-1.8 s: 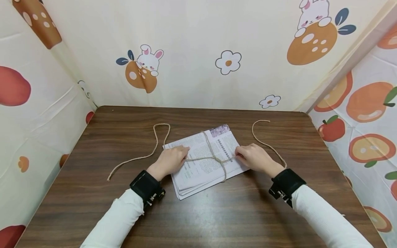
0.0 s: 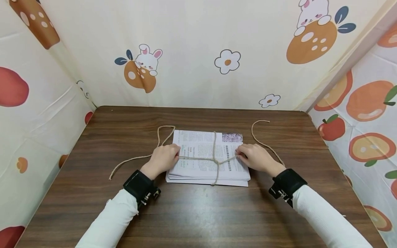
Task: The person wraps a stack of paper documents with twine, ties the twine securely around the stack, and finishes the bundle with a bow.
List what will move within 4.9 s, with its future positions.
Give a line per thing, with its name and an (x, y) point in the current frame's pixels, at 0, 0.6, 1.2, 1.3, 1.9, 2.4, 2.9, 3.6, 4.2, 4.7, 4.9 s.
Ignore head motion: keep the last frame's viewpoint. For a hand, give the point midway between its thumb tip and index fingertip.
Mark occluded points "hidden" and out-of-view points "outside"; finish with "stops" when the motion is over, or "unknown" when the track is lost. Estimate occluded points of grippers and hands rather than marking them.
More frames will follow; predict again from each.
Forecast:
length of tan twine: (216, 161) (213, 160) (211, 158) (211, 156) (209, 155) (210, 157) stops
left hand: (176, 158) (174, 151) (172, 151) stops

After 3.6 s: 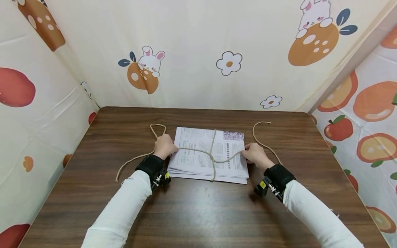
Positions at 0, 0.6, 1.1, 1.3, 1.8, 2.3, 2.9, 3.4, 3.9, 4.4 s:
stack of newspapers: (209, 154) (209, 155) (209, 156) (208, 156) (209, 147) (209, 137) (209, 151) (207, 163) (208, 166) (208, 167)
length of tan twine: (212, 157) (212, 158) (211, 158) (211, 158) (211, 152) (211, 142) (209, 150) (207, 163) stops
left hand: (174, 148) (173, 149) (173, 150) (173, 150) (172, 142) (170, 133) (166, 145) (170, 165) (171, 168) (167, 170)
right hand: (244, 152) (244, 154) (243, 154) (243, 153) (247, 142) (249, 133) (251, 151) (245, 168) (246, 172) (254, 172)

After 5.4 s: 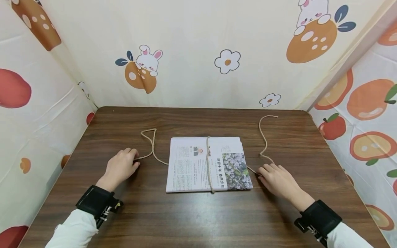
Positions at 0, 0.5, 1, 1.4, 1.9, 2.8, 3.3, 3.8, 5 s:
length of tan twine: (208, 163) (208, 163) (208, 163) (208, 163) (207, 162) (206, 156) (207, 150) (206, 153) (206, 158)
left hand: (136, 162) (132, 164) (137, 159) (151, 153) (176, 153) (191, 157) (178, 159) (170, 157) (174, 163)
right hand: (261, 176) (263, 179) (255, 170) (242, 162) (215, 157) (213, 154) (240, 138) (264, 124) (256, 134)

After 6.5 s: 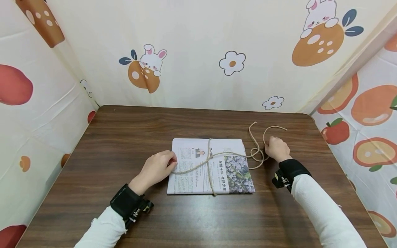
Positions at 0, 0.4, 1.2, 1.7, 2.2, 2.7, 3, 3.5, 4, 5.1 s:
left hand: (175, 165) (175, 165) (175, 164) (179, 159) (197, 140) (210, 140) (206, 142) (199, 140) (193, 138) (194, 145)
right hand: (270, 146) (278, 150) (289, 140) (282, 127) (256, 126) (239, 133) (235, 134) (225, 133) (219, 135) (215, 163)

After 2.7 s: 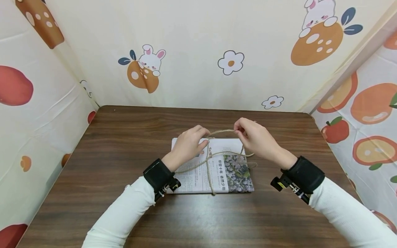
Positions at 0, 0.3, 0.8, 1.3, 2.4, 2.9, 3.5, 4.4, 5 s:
left hand: (209, 139) (205, 141) (198, 139) (192, 137) (193, 144) (197, 147) stops
right hand: (237, 132) (233, 134) (224, 133) (218, 134) (214, 163) (215, 162) (216, 163) (213, 167) (213, 164)

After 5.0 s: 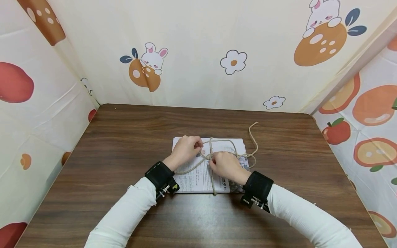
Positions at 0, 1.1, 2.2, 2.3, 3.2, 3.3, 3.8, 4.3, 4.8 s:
left hand: (201, 148) (205, 156) (202, 151) (203, 152) (216, 169) stops
right hand: (214, 164) (214, 160) (223, 166) (224, 166) (228, 168) (228, 168) (231, 167) (250, 151) (253, 153)

